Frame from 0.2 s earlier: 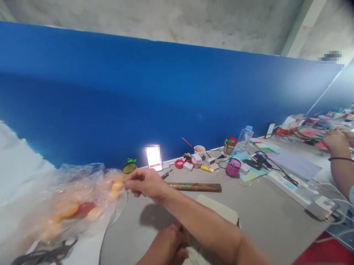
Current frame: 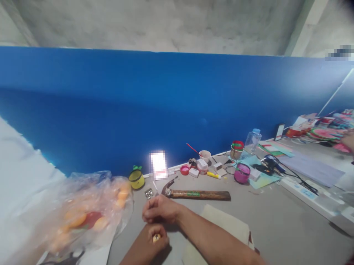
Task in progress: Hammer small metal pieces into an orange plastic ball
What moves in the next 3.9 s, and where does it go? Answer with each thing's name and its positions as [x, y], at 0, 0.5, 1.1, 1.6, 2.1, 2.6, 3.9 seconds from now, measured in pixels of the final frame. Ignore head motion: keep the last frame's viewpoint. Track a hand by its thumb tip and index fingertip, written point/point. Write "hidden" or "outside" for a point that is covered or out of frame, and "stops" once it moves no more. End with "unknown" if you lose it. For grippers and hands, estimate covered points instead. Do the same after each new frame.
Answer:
orange plastic ball: [157, 238] [142, 210] [147, 209] [146, 208] [147, 210] [147, 211] [148, 215]
left hand: [169, 242]/[166, 247] [150, 211]/[149, 207] [153, 212]/[147, 203] [152, 212]/[147, 203] [153, 213]/[150, 202] [153, 212]/[151, 203] [150, 216]/[152, 207]
right hand: [142, 215]/[144, 213] [155, 200]/[157, 200] [153, 203]/[156, 202] [151, 204]/[155, 203] [149, 209]/[153, 208] [149, 210]/[153, 209] [148, 214]/[152, 213]

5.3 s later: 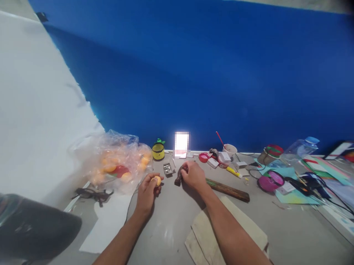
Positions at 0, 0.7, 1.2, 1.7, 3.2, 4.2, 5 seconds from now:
claw hammer with wooden handle: [212, 185] [215, 189] [221, 183] [210, 154] [203, 176] hidden [225, 187]
left hand: [159, 179]/[159, 177] [163, 180]/[160, 175] [164, 184]/[164, 177] [166, 187]/[165, 175] [168, 185]/[166, 178] [169, 186]/[166, 180] [163, 182]/[161, 178]
right hand: [185, 173]/[184, 170] [188, 180]/[187, 175] [190, 179]/[190, 177] [186, 163]/[183, 153] [173, 174]/[170, 167] unknown

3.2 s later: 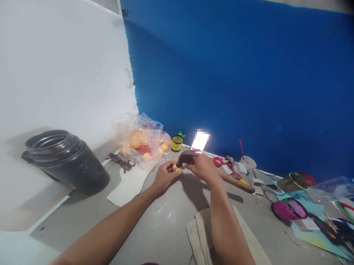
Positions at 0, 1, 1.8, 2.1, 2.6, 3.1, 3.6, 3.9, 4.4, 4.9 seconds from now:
claw hammer with wooden handle: [218, 174] hidden [235, 191] [230, 196] [226, 194] [228, 197] [229, 197] [225, 195] stops
orange plastic ball: [175, 168] [177, 168] [172, 166] [170, 166] hidden hidden hidden [182, 164] [180, 164] [182, 166]
left hand: [181, 172]/[179, 166] [181, 173]/[179, 168] [177, 168]/[175, 164] [178, 167]/[176, 169] [188, 159]/[182, 158] unknown

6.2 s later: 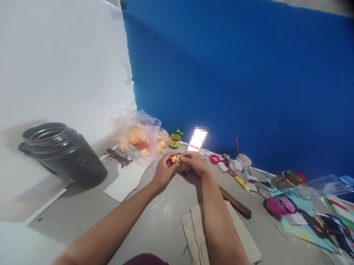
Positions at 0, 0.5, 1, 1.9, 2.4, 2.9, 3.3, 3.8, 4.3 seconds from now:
claw hammer with wooden handle: [220, 191] [220, 191] [220, 191] [220, 191] [220, 191] [220, 191] [220, 191] [213, 186] [219, 171]
left hand: [179, 164]/[177, 156] [180, 165]/[178, 156] [180, 165]/[178, 157] [178, 165]/[178, 159] [178, 164]/[176, 158] [181, 166]/[177, 158] [178, 162]/[175, 158] [171, 163]/[171, 159] [179, 166]/[179, 159]
right hand: [179, 159]/[180, 160] [179, 159]/[182, 161] [178, 161]/[181, 163] [176, 161]/[180, 163] [175, 161]/[179, 162] [176, 160]/[180, 160] [195, 161]/[201, 164] [196, 178]/[198, 173] [190, 158]/[188, 155]

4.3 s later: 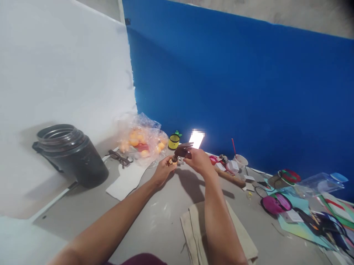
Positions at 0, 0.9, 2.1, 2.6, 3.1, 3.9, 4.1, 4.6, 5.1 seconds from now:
claw hammer with wooden handle: [214, 169] [212, 165] [228, 183] [215, 183] [216, 183] stops
left hand: [178, 166]/[178, 159] [178, 167]/[176, 163] [174, 160]/[170, 166] [184, 160]/[180, 159] unknown
right hand: [188, 159]/[186, 156] [184, 156]/[184, 154] [199, 173]/[199, 169] [200, 165]/[201, 168] [200, 164]/[200, 167] [196, 156]/[194, 157] [181, 156]/[181, 154] [182, 158]/[181, 158] [179, 164]/[175, 163]

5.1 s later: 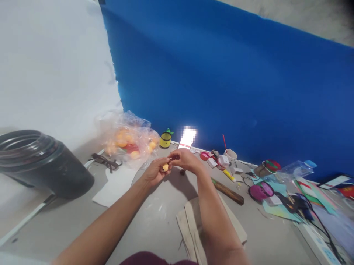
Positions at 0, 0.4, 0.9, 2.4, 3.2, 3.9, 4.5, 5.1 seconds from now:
claw hammer with wooden handle: [214, 183] [214, 183] [214, 183] [214, 183] [214, 183] [214, 183] [211, 183] [203, 174]
orange plastic ball: [165, 167] [168, 167] [172, 167] [171, 170] [170, 170] [171, 171] [167, 166] [166, 167]
left hand: [172, 160]/[170, 162] [171, 163]/[173, 161] [177, 173]/[175, 164] [174, 175]/[174, 167] [175, 176]/[173, 169] [174, 170]/[174, 168] [168, 167]/[171, 162] [169, 171]/[171, 166]
right hand: [172, 164]/[168, 163] [174, 160]/[175, 161] [180, 168]/[180, 168] [174, 170]/[176, 174] [172, 169]/[175, 173] [178, 165]/[180, 169] [193, 171]/[193, 167] [186, 165]/[186, 161]

